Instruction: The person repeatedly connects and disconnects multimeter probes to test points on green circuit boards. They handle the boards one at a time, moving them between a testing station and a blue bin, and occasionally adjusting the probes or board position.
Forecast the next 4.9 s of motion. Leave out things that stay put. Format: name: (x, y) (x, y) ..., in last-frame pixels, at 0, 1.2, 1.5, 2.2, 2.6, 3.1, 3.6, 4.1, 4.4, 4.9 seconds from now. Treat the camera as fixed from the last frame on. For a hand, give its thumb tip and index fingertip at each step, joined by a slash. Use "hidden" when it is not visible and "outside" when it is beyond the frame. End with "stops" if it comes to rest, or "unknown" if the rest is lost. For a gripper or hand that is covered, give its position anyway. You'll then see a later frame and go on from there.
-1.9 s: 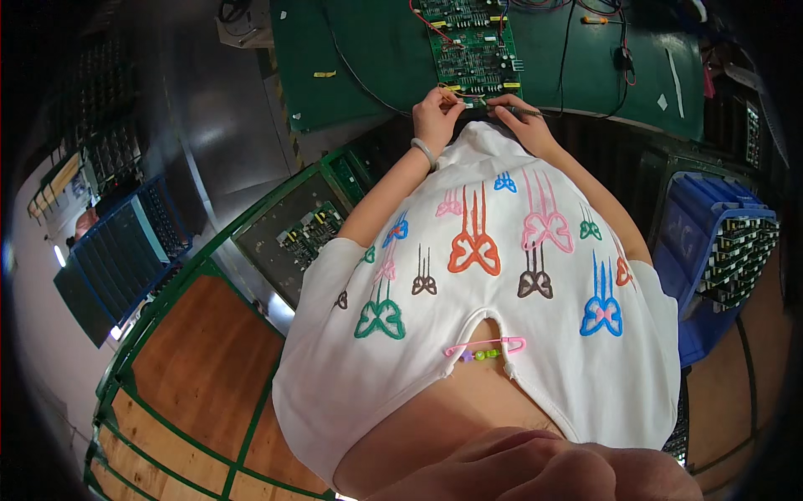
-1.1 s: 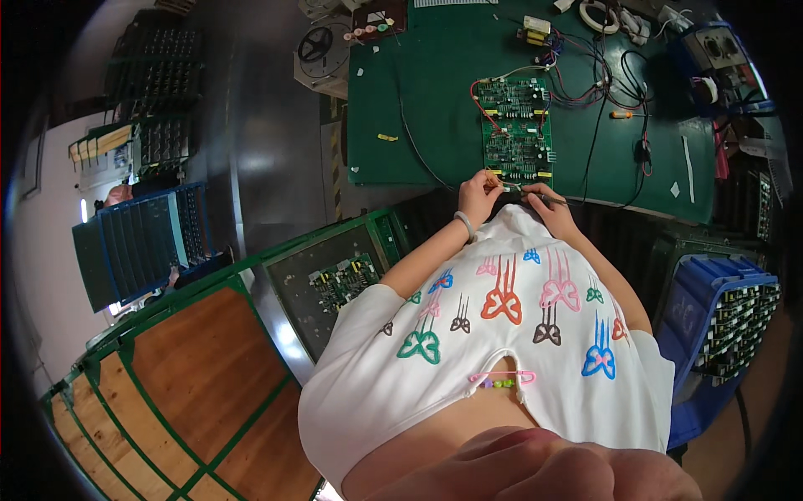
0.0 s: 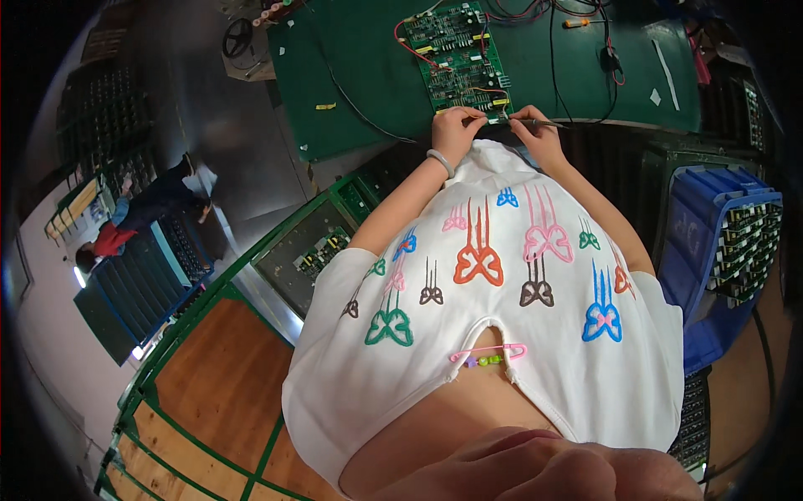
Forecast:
gray test probe with yellow lead: (532, 121) (534, 123) (538, 119) (532, 120) (531, 121) (551, 103) (574, 62) stops
red and yellow wire with white connectors: (398, 33) (398, 33) (398, 33) (398, 33) (398, 33) (398, 33) (398, 33) (398, 33) (401, 34) (415, 23)
left hand: (484, 119)/(480, 115) (487, 117)/(483, 116) (487, 115)/(484, 112) (492, 119)/(488, 116) (492, 120)/(489, 118) (497, 107)/(492, 100) (525, 79)/(521, 67) (415, 77)/(410, 72) (446, 75)/(441, 65) (454, 69)/(446, 70)
right hand: (513, 123)/(514, 120) (516, 118)/(517, 118) (518, 118)/(519, 118) (515, 120)/(517, 120) (518, 119)/(519, 122) (533, 96)/(532, 99) (602, 66)/(605, 68) (602, 63)/(618, 56) (496, 70)/(495, 52) (491, 61)/(493, 55)

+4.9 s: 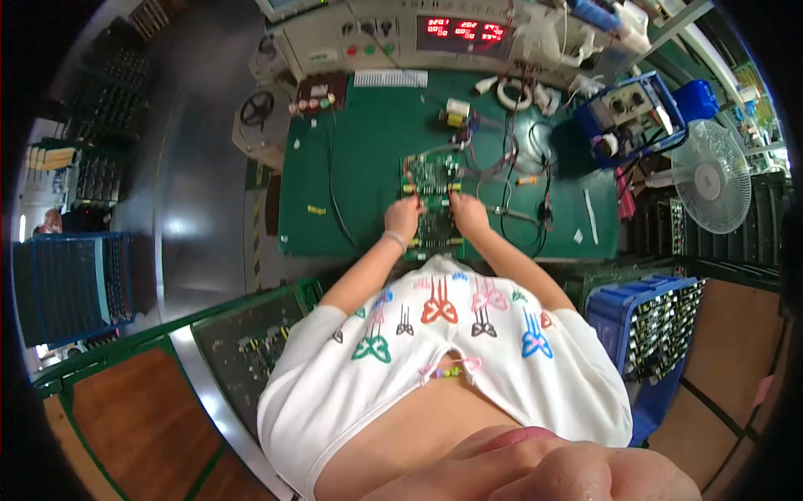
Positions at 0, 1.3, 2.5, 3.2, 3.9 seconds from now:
green circuit board: (433, 200) (428, 207) (676, 399) (654, 369) hidden
red and yellow wire with white connectors: (406, 163) (382, 150) stops
left hand: (424, 208)/(417, 208) (361, 251)/(358, 240) (501, 224)/(507, 217) (474, 239)/(477, 230) (438, 254)/(439, 244)
right hand: (453, 207)/(456, 202) (453, 256)/(445, 209) (672, 396)/(660, 402) (665, 363)/(648, 374) (509, 282)/(511, 266)

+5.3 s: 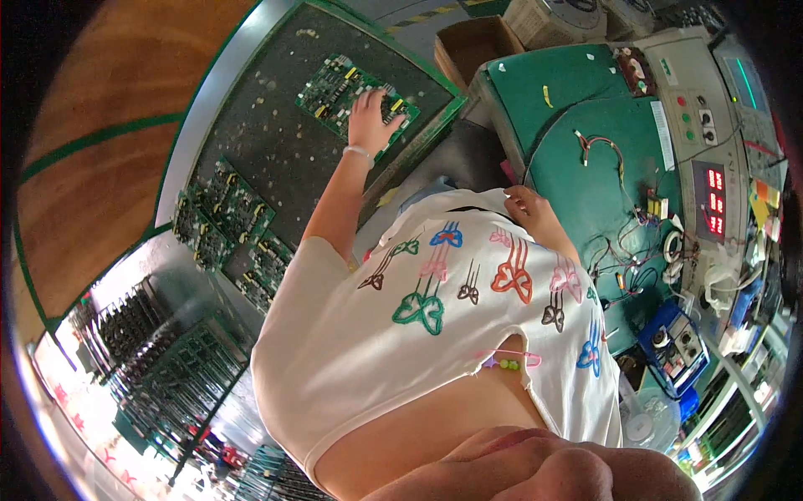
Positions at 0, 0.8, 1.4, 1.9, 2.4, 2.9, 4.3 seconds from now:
green circuit board: (356, 104) (436, 67) (587, 214) (578, 207) (590, 207) stops
gray test probe with yellow lead: hidden hidden (595, 278) (604, 273) (613, 268) stops
red and yellow wire with white connectors: (607, 142) (607, 142) (607, 142) (607, 142) (607, 142) (592, 135) hidden
red and blue wire with connector: (597, 235) (597, 235) (597, 235) (597, 235) (609, 207) (607, 209) hidden
left hand: (399, 117)/(379, 93) (462, 90)/(449, 53) (552, 254)/(580, 249) (545, 246)/(567, 244) (575, 183)/(588, 171) (565, 147)/(569, 130) (604, 171)/(614, 166)
right hand: (509, 203)/(508, 193) (516, 231)/(518, 223) (570, 268)/(581, 268) (596, 262)/(594, 262) (616, 214)/(618, 213) (615, 211)/(617, 208) (613, 207)/(615, 208)

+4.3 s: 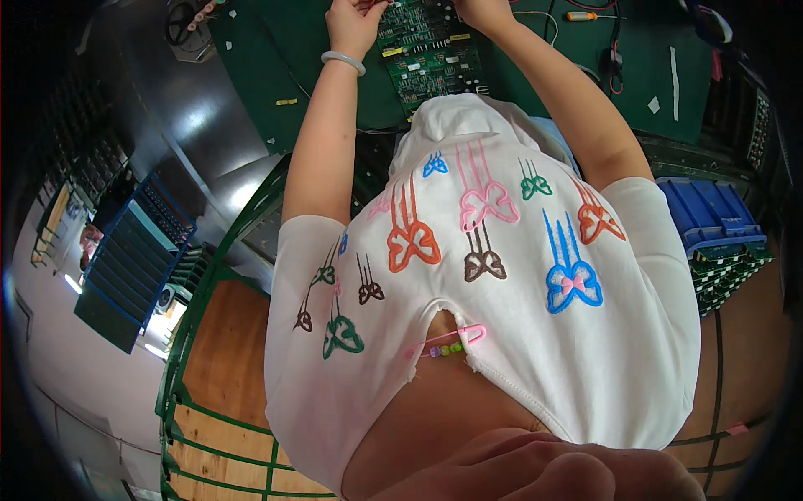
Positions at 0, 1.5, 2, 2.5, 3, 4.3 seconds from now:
gray test probe with yellow lead: (550, 23) (550, 23) (550, 23) (550, 23) (550, 23) (552, 51)
left hand: (383, 2)/outside (366, 9)/(360, 3) (372, 7)/(362, 4) (375, 7)/(367, 5) (397, 4)/outside (504, 46)/(497, 35)
right hand: outside outside outside outside (503, 21)/(503, 13) (549, 44)/(558, 46)

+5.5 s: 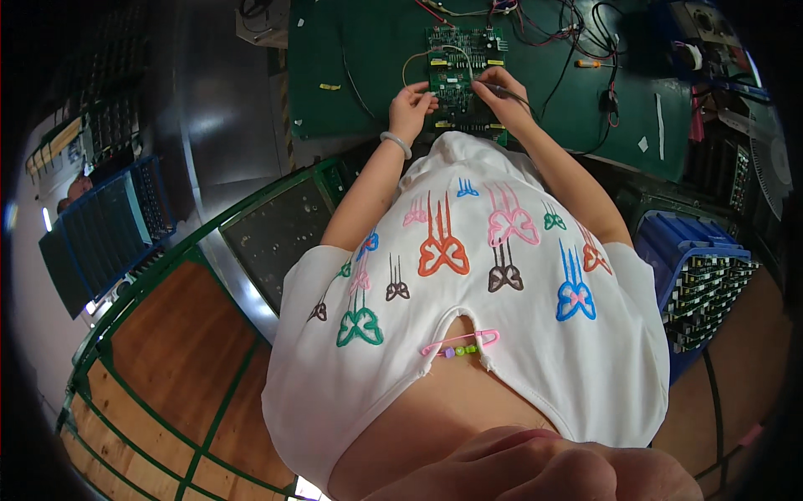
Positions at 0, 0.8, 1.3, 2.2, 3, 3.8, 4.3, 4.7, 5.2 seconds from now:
gray test probe with yellow lead: (497, 89) (485, 100) (482, 96) (489, 96) (486, 96) (521, 101) (509, 99) stops
left hand: (430, 93)/(429, 85) (440, 87)/(435, 85) (441, 87)/(437, 87) (444, 81)/(439, 83) (445, 83)/(440, 85) (472, 80)/(467, 80) stops
right hand: (475, 85)/(481, 81) (468, 95)/(470, 88) (469, 94)/(472, 88) (474, 91)/(477, 86) (471, 93)/(475, 88) (504, 92)/(506, 89) (494, 95)/(497, 89) stops

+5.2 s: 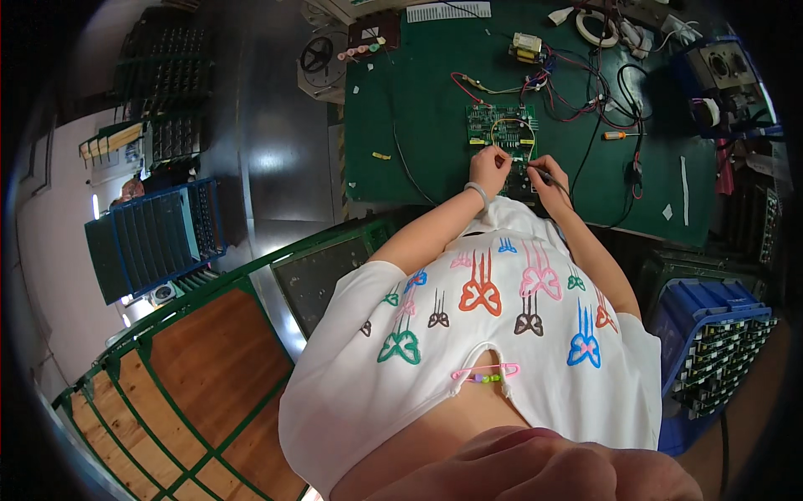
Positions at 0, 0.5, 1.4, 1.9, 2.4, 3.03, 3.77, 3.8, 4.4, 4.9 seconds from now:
gray test probe with yellow lead: (545, 175) (553, 174) (552, 173) (577, 160) (599, 163) stops
red and yellow wire with white connectors: (454, 75) (454, 75) (454, 75) (454, 75) (454, 75) (454, 75) (473, 75) (473, 74) (450, 120) (457, 131)
red and blue wire with connector: (527, 88) (527, 88) (527, 88) (527, 88) (527, 88) (527, 88) (533, 86) (532, 84) (550, 133) (541, 146)
left hand: (509, 159)/(505, 159) (510, 157)/(507, 157) (512, 161)/(511, 158) (542, 164)/(540, 156) (521, 181)/(525, 173) (477, 131)/(475, 122) (496, 100)/(491, 99) (495, 99)/(490, 99) (478, 155)/(474, 151) (484, 181)/(479, 176)
right hand: (531, 169)/(534, 166) (539, 165)/(540, 164) (537, 167)/(539, 166) (576, 158)/(572, 152) (631, 175)/(646, 173) (584, 138)/(593, 120) (528, 100)/(531, 95) (528, 99)/(531, 94) (541, 160)/(546, 156) (537, 171)/(539, 166)

